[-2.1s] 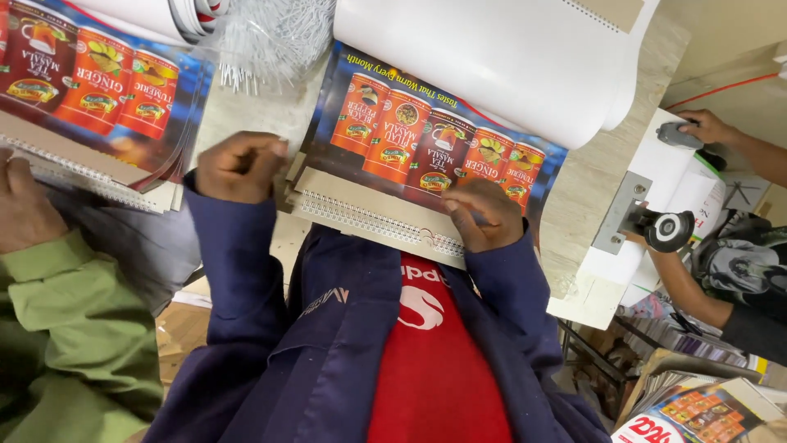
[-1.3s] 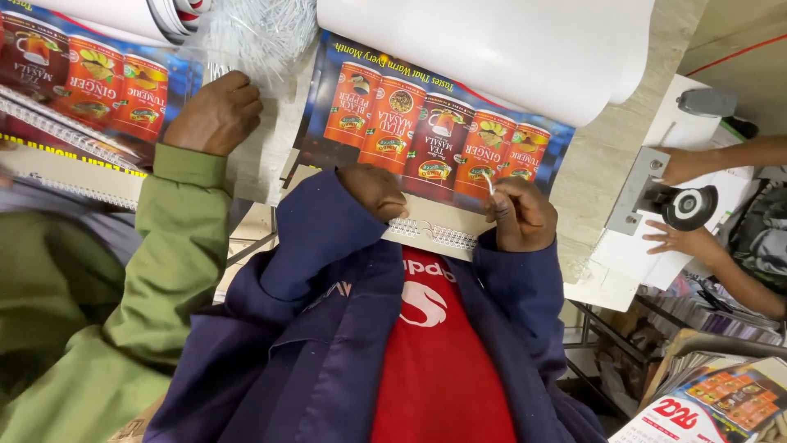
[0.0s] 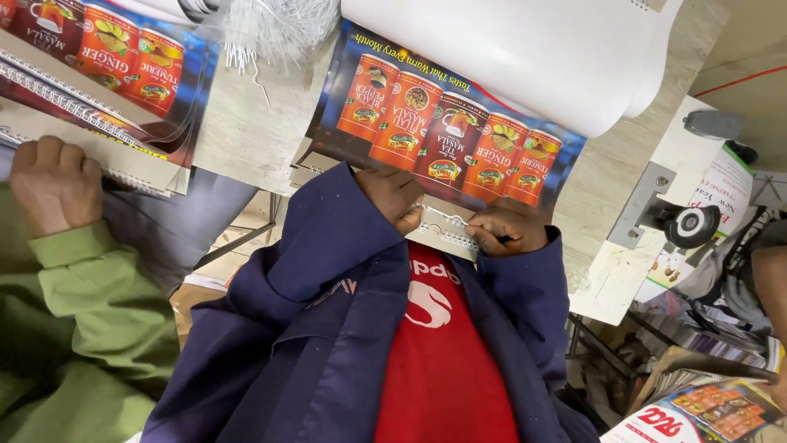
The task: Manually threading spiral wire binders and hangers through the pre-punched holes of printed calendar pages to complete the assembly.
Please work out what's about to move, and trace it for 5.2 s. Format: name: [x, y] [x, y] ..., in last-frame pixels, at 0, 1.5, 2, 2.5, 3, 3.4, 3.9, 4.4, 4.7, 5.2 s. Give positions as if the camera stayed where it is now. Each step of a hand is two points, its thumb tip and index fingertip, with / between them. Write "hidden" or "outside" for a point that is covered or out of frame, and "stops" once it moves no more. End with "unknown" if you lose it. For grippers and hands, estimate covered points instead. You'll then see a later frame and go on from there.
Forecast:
white wire hanger: [451, 218] [424, 204] [424, 202] [420, 194] [436, 196] [451, 203] stops
left hand: [409, 198]/[404, 199] [410, 187]/[397, 189] [412, 195]/[391, 200] [400, 191]/[394, 192] [411, 185]/[413, 180] [449, 198]/[449, 192] [438, 188]/[446, 188] stops
right hand: [466, 225]/[468, 228] [438, 211]/[441, 214] [432, 215]/[437, 215] [445, 212]/[440, 209] [442, 212]/[450, 194] [451, 203]/[454, 197] [447, 197]/[452, 190] [442, 197]/[447, 190] [447, 198]/[450, 195] [444, 197]/[453, 197]

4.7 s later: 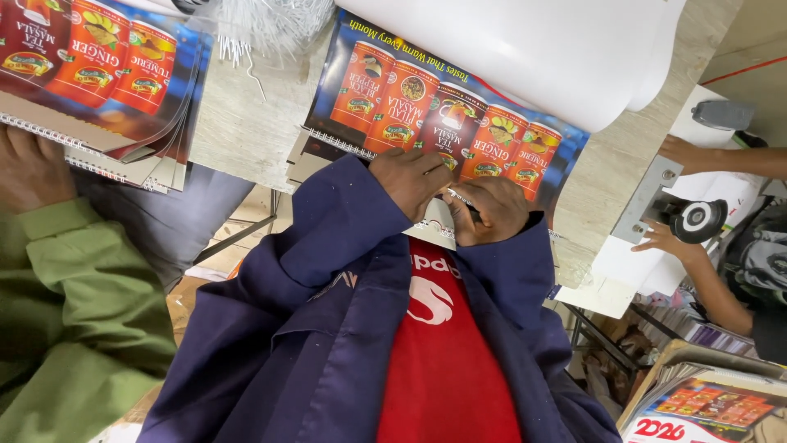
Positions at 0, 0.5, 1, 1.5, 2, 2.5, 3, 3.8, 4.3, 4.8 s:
left hand: [446, 184]/[442, 181] [443, 184]/[445, 182] [437, 190]/[443, 185] [446, 189]/[442, 185] [446, 190]/[441, 183] [442, 195]/[439, 188] [434, 196]/[441, 188] [458, 207]/[456, 189] [428, 189]/[434, 173] [98, 227]/[82, 220]

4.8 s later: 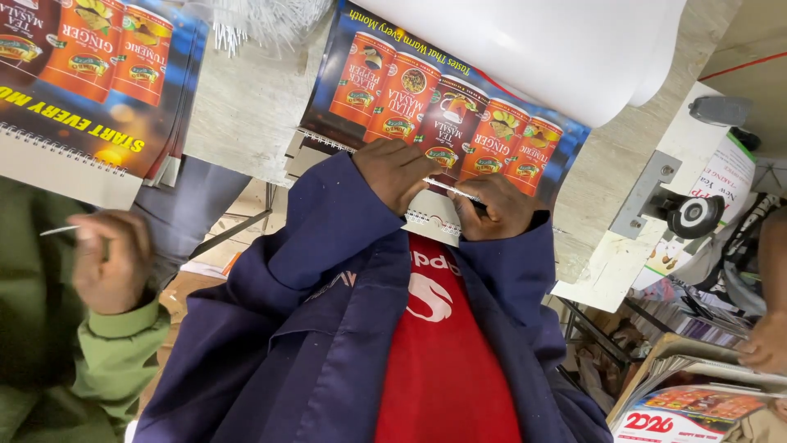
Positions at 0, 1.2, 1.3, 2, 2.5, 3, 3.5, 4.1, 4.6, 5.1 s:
spiral-bound spice advert calendar: [441, 112] [441, 110] [440, 110] [544, 26] [513, 36] stops
white wire hanger: hidden hidden hidden hidden hidden hidden hidden [389, 166] [474, 176] [458, 189]
left hand: [92, 218]/[75, 211] [418, 178]/[428, 174] [417, 174]/[423, 160] [250, 62]/[261, 66] [265, 60]/[272, 77] [259, 54]/[266, 59] [253, 54]/[258, 66] [357, 177]/[363, 177] [411, 210]/[415, 192] [429, 187]/[428, 181]
right hand: [459, 190]/[457, 183] [466, 200]/[460, 190] [474, 205]/[468, 192] [755, 149]/[691, 171] [478, 186]/[477, 181] [452, 196]/[455, 182] [458, 199]/[457, 185] [443, 205]/[438, 191] [475, 197]/[472, 194] [485, 195]/[478, 183]

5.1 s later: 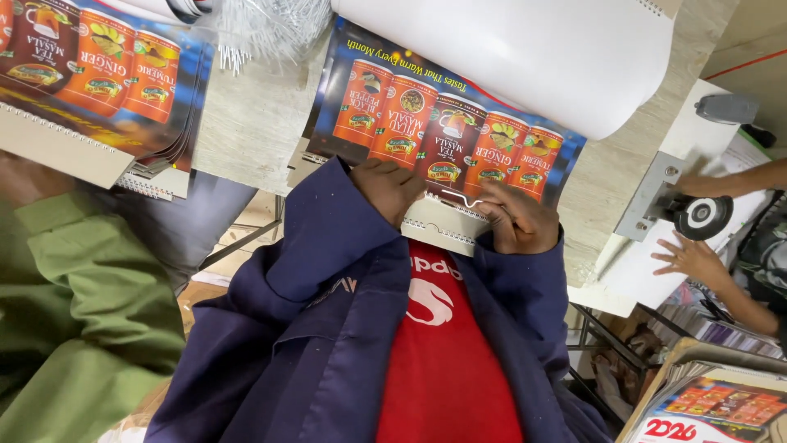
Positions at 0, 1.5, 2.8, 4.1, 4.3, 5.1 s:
white wire hanger: [455, 198] [426, 204] [452, 203] [459, 205] [456, 205] [455, 199]
left hand: [427, 196]/[426, 191] [407, 192]/[396, 200] [445, 199]/[443, 188] [453, 202]/[446, 193] [445, 204]/[443, 198] [448, 206]/[460, 177]
right hand: [482, 203]/[474, 191] [437, 217]/[439, 219] [456, 206]/[464, 200] [453, 211]/[458, 200] [454, 214]/[456, 204] [458, 204]/[459, 199]

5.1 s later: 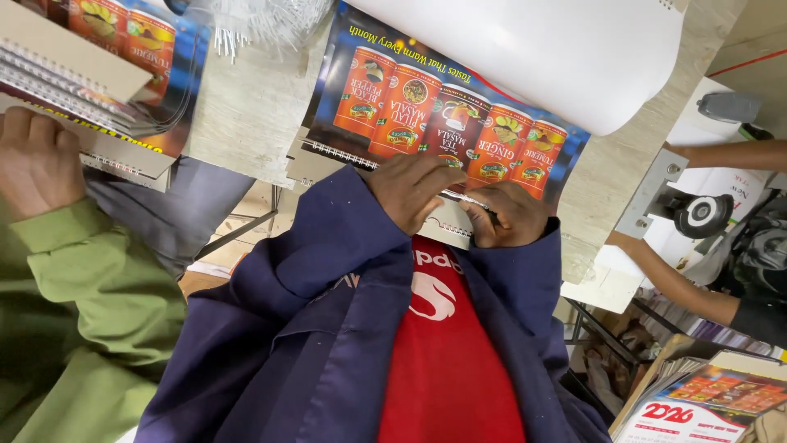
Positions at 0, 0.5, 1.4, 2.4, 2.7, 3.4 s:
white wire hanger: [457, 196] [454, 191] [454, 195] [588, 27] outside outside
spiral-bound spice advert calendar: [443, 123] [441, 124] [442, 123] [442, 127] outside outside
left hand: [450, 203]/[463, 174] [433, 187]/[445, 172] [444, 187]/[441, 185] [260, 86]/[271, 87] [266, 56]/[273, 60] [243, 103]/[262, 104]
right hand: [460, 200]/[461, 195] [461, 196]/[463, 194] [460, 197]/[461, 193] [471, 207]/[461, 203] [706, 89]/[709, 71] [460, 194]/[450, 189]

